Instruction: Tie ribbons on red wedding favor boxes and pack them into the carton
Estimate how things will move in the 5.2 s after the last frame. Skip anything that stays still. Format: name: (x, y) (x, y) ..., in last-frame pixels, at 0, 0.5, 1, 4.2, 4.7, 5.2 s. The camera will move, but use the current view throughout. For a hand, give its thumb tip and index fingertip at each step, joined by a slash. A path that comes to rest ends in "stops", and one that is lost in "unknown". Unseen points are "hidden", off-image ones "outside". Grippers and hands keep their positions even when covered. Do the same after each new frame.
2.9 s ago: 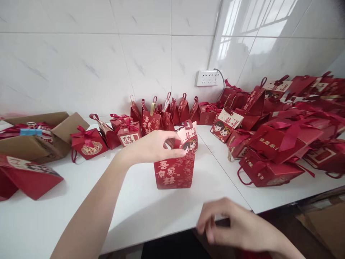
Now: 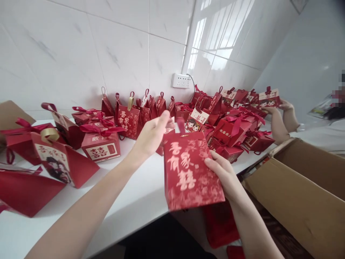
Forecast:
red triangular favor box with gold characters: (191, 171) (211, 155) (221, 158) hidden hidden hidden
left hand: (171, 115)/(174, 127) (206, 160)/(202, 135) (217, 180)/(218, 150) (312, 194)/(295, 175) (284, 180)/(285, 164) (149, 153)/(142, 143)
right hand: (205, 158)/(199, 156) (215, 153)/(206, 154) (239, 148)/(214, 150) unknown

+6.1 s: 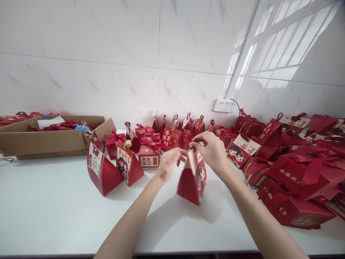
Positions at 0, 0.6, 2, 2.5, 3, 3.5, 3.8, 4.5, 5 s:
red triangular favor box with cartoon couple: (192, 178) (183, 193) (185, 187) (182, 184) (189, 165) (195, 166) (190, 158) (208, 176) (256, 235)
left hand: (180, 149)/(187, 153) (187, 156)/(186, 150) (183, 153)/(173, 152) (179, 148)/(173, 150) (176, 144)/(178, 139) (190, 163)/(188, 136) (181, 156)/(183, 151) (193, 163)/(204, 170) (239, 226)/(250, 208)
right hand: (191, 142)/(192, 143) (186, 152)/(190, 147) (185, 159)/(175, 171) (184, 163)/(181, 167) unknown

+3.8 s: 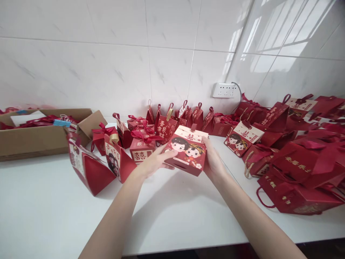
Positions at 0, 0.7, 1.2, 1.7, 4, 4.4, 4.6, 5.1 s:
red triangular favor box with cartoon couple: (187, 150) (211, 170) (287, 243) hidden hidden hidden hidden hidden
square red favor box with ribbon bow: (141, 150) (141, 150) (141, 150) (141, 150) (141, 150) (141, 150) (147, 152) (170, 159)
left hand: (176, 149)/(179, 143) (191, 156)/(202, 163) (241, 223)/(254, 202) outside (176, 167)/(183, 164) (165, 165)/(166, 158) (163, 164)/(164, 157) (167, 163)/(167, 155)
right hand: (202, 137)/(195, 138) (237, 148)/(231, 149) outside unknown

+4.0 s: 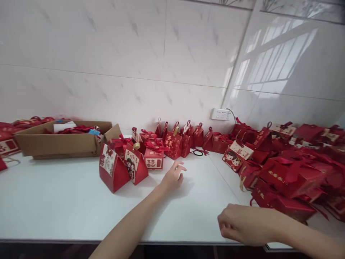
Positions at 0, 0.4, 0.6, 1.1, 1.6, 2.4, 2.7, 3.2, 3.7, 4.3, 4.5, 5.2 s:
square red favor box with ribbon bow: (154, 158) (154, 158) (159, 160) (179, 165) (180, 172) (188, 171) (186, 172) (188, 169) (191, 172) (190, 174) (190, 173) (188, 173)
left hand: (182, 173)/(188, 171) (174, 170)/(175, 163) (173, 168)/(174, 162) (175, 168)/(176, 161) (173, 159)/(173, 155) (179, 163)/(175, 173) (175, 159)/(172, 166) (182, 166)/(179, 172) (177, 157)/(178, 164) (181, 163)/(175, 169) (180, 164)/(173, 170) (178, 165)/(174, 169)
right hand: (228, 226)/(229, 237) (167, 162)/(166, 153) unknown

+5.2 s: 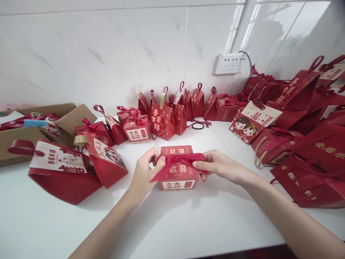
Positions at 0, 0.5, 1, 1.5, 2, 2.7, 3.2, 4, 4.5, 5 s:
square red favor box with ribbon bow: (178, 168) (176, 174) (178, 173) (177, 174) (180, 174) (177, 176) (175, 170) (174, 169) stops
left hand: (164, 155)/(157, 163) (168, 169)/(181, 168) (167, 168)/(184, 162) (168, 169)/(185, 162) (167, 169)/(184, 163) (168, 170)/(172, 156) (163, 153)/(163, 157) (163, 151)/(161, 151) (160, 154)/(160, 164) (166, 153)/(166, 158)
right hand: (189, 163)/(197, 174) (190, 180)/(204, 189) (194, 177)/(204, 192) (210, 207)/(209, 256) (177, 195)/(182, 221) (177, 147)/(190, 158) (185, 147)/(192, 162) (185, 144)/(193, 162) (187, 154)/(194, 165) (187, 151)/(193, 165)

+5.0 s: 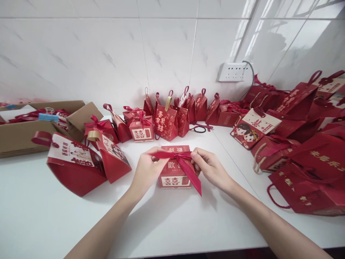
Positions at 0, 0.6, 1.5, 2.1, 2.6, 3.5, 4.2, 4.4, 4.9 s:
square red favor box with ribbon bow: (175, 168) (176, 172) (170, 241) outside (170, 214) (178, 257) (182, 248) outside (191, 254)
left hand: (170, 152)/(170, 157) (168, 159)/(160, 170) (120, 128)/(135, 112) (142, 106)/(127, 103) (150, 190)/(150, 177) (157, 219)/(144, 243) (151, 222)/(142, 242) (156, 226)/(147, 250) (158, 234)/(163, 215)
right hand: (191, 151)/(195, 165) (193, 184)/(203, 198) (273, 112)/(299, 125) (190, 56)/(211, 68) (208, 193)/(224, 192) outside/(214, 244) (219, 244)/(226, 233) (228, 254)/(229, 247) (187, 219)/(183, 223)

